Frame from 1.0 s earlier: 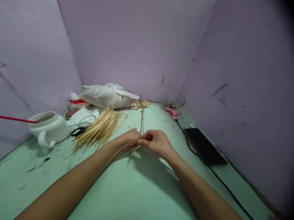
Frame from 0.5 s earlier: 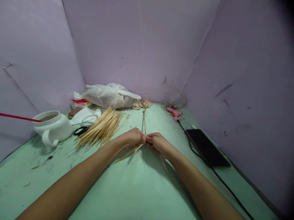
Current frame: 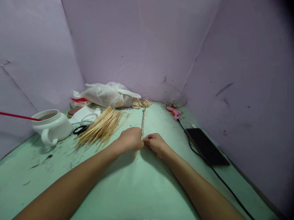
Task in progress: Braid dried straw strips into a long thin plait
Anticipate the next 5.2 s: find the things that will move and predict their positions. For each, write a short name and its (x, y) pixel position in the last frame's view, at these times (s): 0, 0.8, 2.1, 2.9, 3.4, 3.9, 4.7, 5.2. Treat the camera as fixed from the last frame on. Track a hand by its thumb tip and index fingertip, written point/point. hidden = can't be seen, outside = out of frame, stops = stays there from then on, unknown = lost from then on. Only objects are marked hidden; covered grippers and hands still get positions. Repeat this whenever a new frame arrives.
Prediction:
braided straw plait: (143, 126) (144, 126) (146, 128) (147, 129) (150, 128) (148, 129) (144, 128) (143, 126)
right hand: (145, 143)/(144, 144) (142, 139)/(145, 142) (156, 129)/(155, 132) (143, 116)/(142, 116) (142, 111)/(145, 111) (143, 110)/(145, 110) (145, 111)/(143, 112) (145, 109)/(144, 107)

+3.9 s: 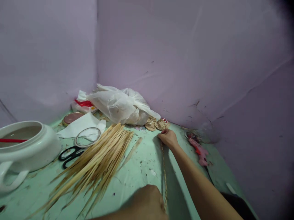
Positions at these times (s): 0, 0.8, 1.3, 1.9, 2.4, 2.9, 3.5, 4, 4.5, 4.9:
braided straw plait: (164, 174) (158, 169) (159, 168) (163, 164) (170, 155) (168, 161) (152, 173) (152, 178) (149, 180) (147, 172)
left hand: outside (161, 214)/outside (162, 206)/(166, 216) (164, 204)/(164, 215) (160, 183)/(155, 193) (154, 180)/(157, 180) (162, 185)/(159, 187) (163, 186)/(158, 190) (165, 185)/(159, 188) (156, 184)/(151, 187)
right hand: (159, 135)/(161, 135) (161, 137)/(158, 136) (162, 136)/(161, 132) (163, 131)/(158, 129) (171, 164)/(166, 163) (169, 187)/(165, 181) (164, 188)/(163, 186) (170, 186)/(169, 184) (166, 192)/(165, 194) (176, 191)/(173, 183)

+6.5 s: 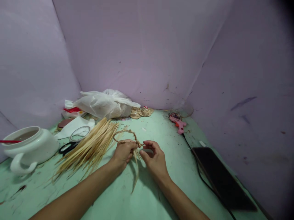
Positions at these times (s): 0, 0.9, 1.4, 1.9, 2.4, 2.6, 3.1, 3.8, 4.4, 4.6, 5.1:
braided straw plait: (121, 131) (131, 126) (147, 130) (144, 153) (140, 131) (133, 118) (133, 118) (143, 129) (150, 122) (145, 125) (146, 129)
left hand: (139, 147)/(136, 148) (136, 156)/(133, 154) (138, 159)/(130, 163) (122, 199)/(120, 199) (141, 136)/(140, 135) (133, 119)/(132, 121) (127, 119)/(125, 119) (137, 125)/(135, 126) (137, 127)/(139, 129) (141, 126)/(141, 128) (140, 134)/(140, 135)
right hand: (142, 151)/(144, 145) (152, 149)/(148, 147) (161, 137)/(163, 141) (164, 137)/(164, 144) (157, 127)/(155, 128) (154, 129)/(152, 131) (157, 132)/(162, 133) (159, 156)/(158, 157) (153, 123)/(152, 125) (147, 127)/(147, 129) (145, 127)/(145, 129)

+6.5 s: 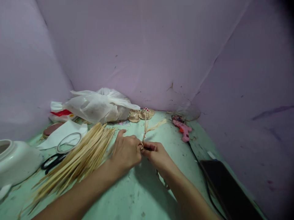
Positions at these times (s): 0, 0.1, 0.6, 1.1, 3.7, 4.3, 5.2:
braided straw plait: (143, 144) (142, 146) (143, 144) (145, 142) (146, 130) (144, 129) (145, 127)
left hand: (140, 146)/(142, 149) (138, 146)/(141, 149) (140, 147)/(140, 150) (139, 148)/(140, 151) (147, 127)/(144, 131) unknown
right hand: (142, 153)/(136, 152) (142, 153)/(137, 153) (143, 152)/(140, 157) (142, 155)/(137, 140) (146, 129)/(144, 133) (147, 129)/(145, 132) (151, 127)/(148, 126)

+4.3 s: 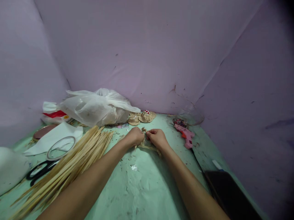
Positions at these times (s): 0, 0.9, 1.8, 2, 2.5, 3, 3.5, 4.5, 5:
right hand: (147, 133)/(145, 136) (152, 131)/(149, 130) (144, 136)/(144, 138) (143, 137)/(143, 139) (144, 138)/(144, 139) (144, 138)/(146, 138) (146, 138)/(147, 141) (146, 135)/(149, 138) (149, 130)/(151, 132)

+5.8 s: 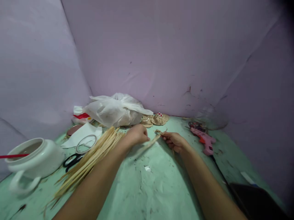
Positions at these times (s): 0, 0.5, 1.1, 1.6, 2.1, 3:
single dried straw strip: hidden (120, 160) (140, 157) (140, 147) (140, 146) (141, 152)
left hand: (147, 140)/(144, 139) (135, 138)/(132, 137) (155, 134)/(152, 135) (154, 135)/(151, 135) (156, 137)/(154, 138) (155, 137)/(155, 137)
right hand: (161, 134)/(163, 137) (159, 136)/(163, 140) (159, 137)/(158, 141) stops

